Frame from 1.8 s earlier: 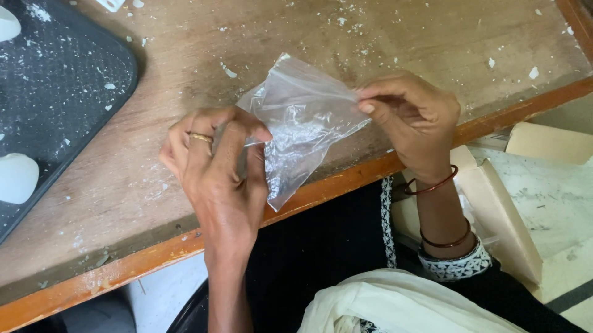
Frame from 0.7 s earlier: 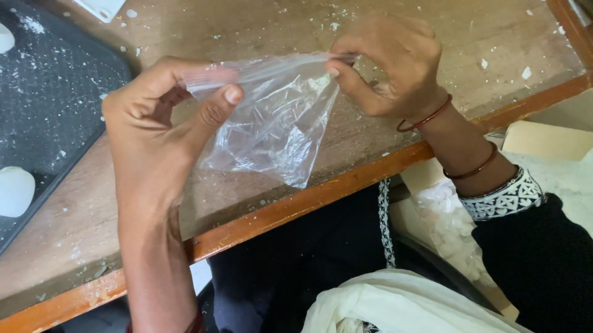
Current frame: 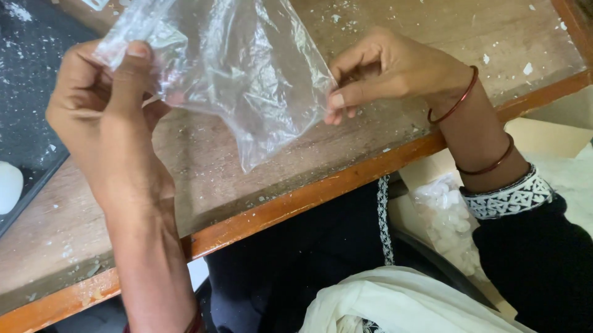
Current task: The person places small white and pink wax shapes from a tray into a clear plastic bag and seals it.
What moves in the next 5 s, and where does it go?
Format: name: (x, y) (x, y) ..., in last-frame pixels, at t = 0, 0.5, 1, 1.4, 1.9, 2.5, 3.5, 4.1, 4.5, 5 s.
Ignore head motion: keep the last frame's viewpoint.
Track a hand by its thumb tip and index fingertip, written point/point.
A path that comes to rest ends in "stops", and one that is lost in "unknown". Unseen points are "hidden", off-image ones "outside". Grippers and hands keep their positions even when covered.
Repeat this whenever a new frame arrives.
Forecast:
clear plastic zip bag: (243, 69) (259, 96) (294, 63) (300, 65) (308, 72) (292, 64) hidden hidden outside (126, 226)
dark gray plastic tray: (28, 88) (28, 88) (28, 88) (28, 88) (28, 88) (28, 88) (57, 171) hidden hidden (259, 109)
left hand: (142, 50)/(143, 57) (175, 55)/(170, 72) (209, 60)/(212, 70) (220, 62)/(211, 48) (236, 86)/(228, 73) (234, 97)/(233, 99) unknown
right hand: (340, 104)/(336, 112) (336, 100)/(316, 82) (348, 23)/(338, 31) (342, 27)/(336, 31) (348, 25)/(340, 37) (342, 22)/(341, 23) (141, 146)/(115, 141) unknown

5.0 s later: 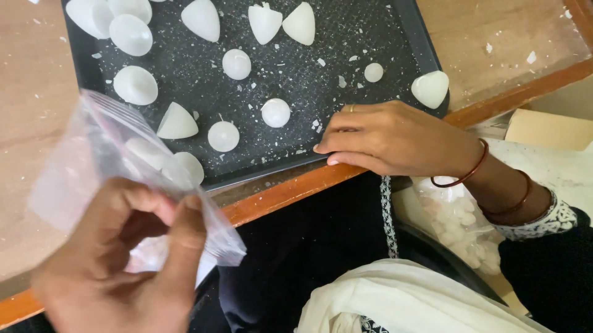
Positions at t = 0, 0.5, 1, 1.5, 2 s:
clear plastic zip bag: (120, 171) (194, 40) (211, 60) (176, 12) (166, 14)
dark gray plastic tray: (255, 79) (260, 90) stops
left hand: (183, 203)/(171, 217) (208, 40)/(194, 50) (190, 80)/(182, 85) (180, 73)/(171, 69) (144, 65)/(165, 51)
right hand: (332, 167)/(322, 149) (248, 22)/(239, 8) (261, 74)/(256, 73) (240, 101)/(226, 108) (234, 55)/(215, 49)

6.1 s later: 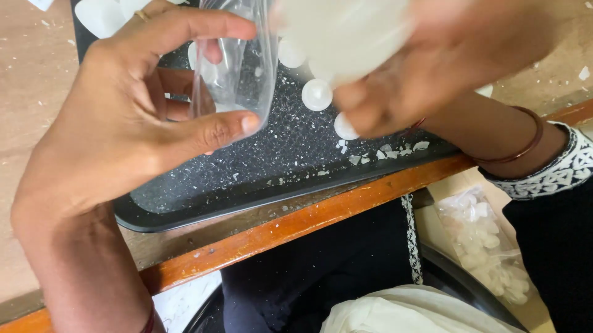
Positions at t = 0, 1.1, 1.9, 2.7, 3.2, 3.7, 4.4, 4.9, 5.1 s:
clear plastic zip bag: (232, 69) (138, 80) (233, 66) (216, 68) (205, 56) (233, 64) (146, 53) (204, 77) (227, 100)
white wax cup shape: hidden (179, 139) (216, 126) (222, 135) (215, 123) (224, 131) (192, 114) (210, 139) (238, 169)
white wax cup shape: (343, 32) (188, 113) (232, 109) (231, 110) (222, 98) (234, 107) (194, 85) (214, 112) (255, 146)
white wax cup shape: hidden (331, 68) outside hidden hidden hidden (147, 71) (205, 103) (233, 142)
white wax cup shape: hidden (335, 30) (335, 30) (335, 30) (344, 12) (324, 8) (185, 39) (213, 55) (270, 106)
left hand: (252, 125)/(253, 36) (112, 65)/(140, 23) (201, 102)/(241, 0) (158, 65)/outside (137, 58)/(171, 3) (207, 96)/outside outside/(51, 17) (116, 70)/(171, 17) (131, 63)/(176, 18)
right hand: (337, 90)/(312, 57) (344, 18)/(327, 17) (303, 61)/(308, 10) outside (344, 28)/outside (341, 45)/(337, 10) unknown

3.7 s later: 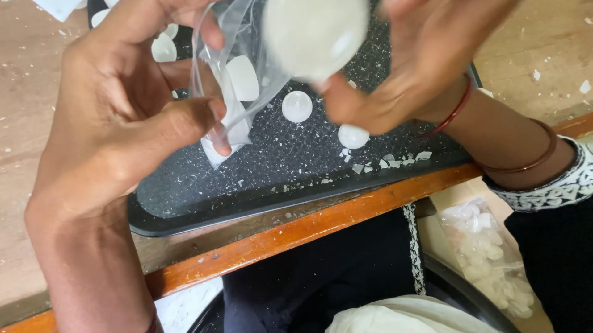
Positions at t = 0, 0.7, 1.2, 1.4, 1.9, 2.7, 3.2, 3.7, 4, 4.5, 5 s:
clear plastic zip bag: (232, 83) (152, 72) (205, 94) (225, 115) (229, 123) (272, 216) (292, 245) (277, 243) (274, 239) stops
white wax cup shape: (222, 143) (194, 128) (209, 151) (235, 179) (233, 182) (219, 222) (215, 222) (210, 219) stops
white wax cup shape: (232, 122) (196, 101) (214, 126) (251, 158) (251, 157) (247, 200) (247, 207) (240, 205) (237, 202) stops
white wax cup shape: hidden (153, 89) (205, 118) (231, 154) (223, 154) (238, 226) (261, 240) (252, 237) (250, 233) (248, 229) (252, 227)
white wax cup shape: (315, 32) (188, 59) (213, 75) (264, 121) (269, 119) (280, 188) (278, 203) (261, 204) (256, 199) (254, 196) (256, 194)
left hand: (208, 112)/(226, 23) (10, 20)/(67, 41) (124, 89)/(176, 41) (139, 82)/(180, 43) (171, 73)/(198, 17) (196, 278)/(182, 265) (284, 316)/(274, 321) outside/(276, 321) outside/(282, 320) outside/(285, 321) (295, 331)/(286, 327)

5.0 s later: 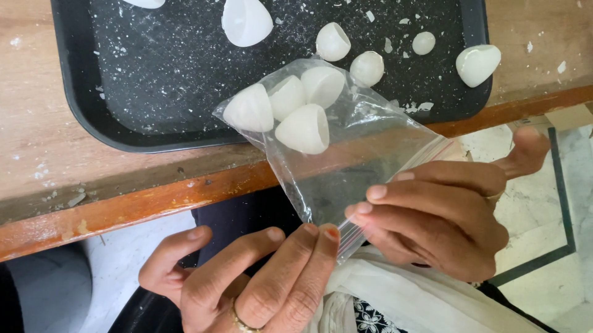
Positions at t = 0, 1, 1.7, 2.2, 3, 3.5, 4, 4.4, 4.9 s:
clear plastic zip bag: (324, 146) (323, 143) (323, 145) (324, 140) (317, 140) (317, 140) (317, 142) (313, 142) (312, 141)
left hand: (336, 245)/(331, 238) (340, 224)/(338, 223) (336, 235)/(341, 227) (346, 220)/(344, 217) (347, 223)/(344, 214) (340, 225)/(341, 210) (352, 225)/(350, 216) (340, 226)/(341, 213) (352, 228)/(345, 212)
right hand: (341, 211)/(362, 225) (332, 199)/(347, 218) (340, 201)/(368, 212) (340, 198)/(359, 223) (344, 209)/(366, 216) (345, 195)/(359, 210) (358, 191)/(382, 197) (343, 205)/(368, 215) (349, 200)/(364, 206)

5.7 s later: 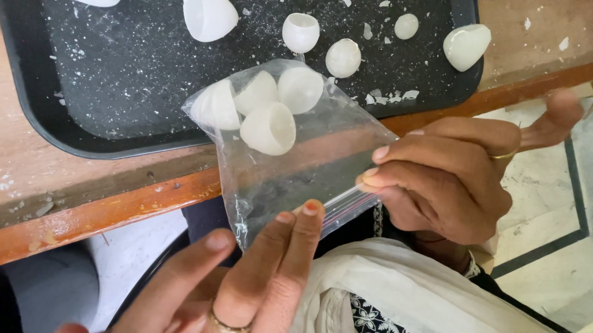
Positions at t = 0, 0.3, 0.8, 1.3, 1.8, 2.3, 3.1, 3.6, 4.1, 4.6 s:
clear plastic zip bag: (285, 148) (287, 147) (288, 146) (289, 147) (285, 151) (283, 153) (279, 151) (275, 156) stops
left hand: (277, 263)/(292, 228) (305, 220)/(323, 199) (324, 237)/(327, 207) (322, 229)/(328, 207) (301, 256)/(300, 211) (229, 301)/(291, 230) (172, 267)/(296, 216) (154, 273)/(293, 235) (150, 265)/(293, 243) (159, 246)/(280, 235)
right hand: (357, 180)/(369, 172) (357, 175)/(366, 175) (342, 189)/(356, 197) (343, 196)/(357, 198) (358, 182)/(370, 194) (347, 190)/(366, 200) (353, 181)/(370, 196) (365, 178)/(388, 181) (359, 184)/(377, 181) (357, 181)/(377, 184)

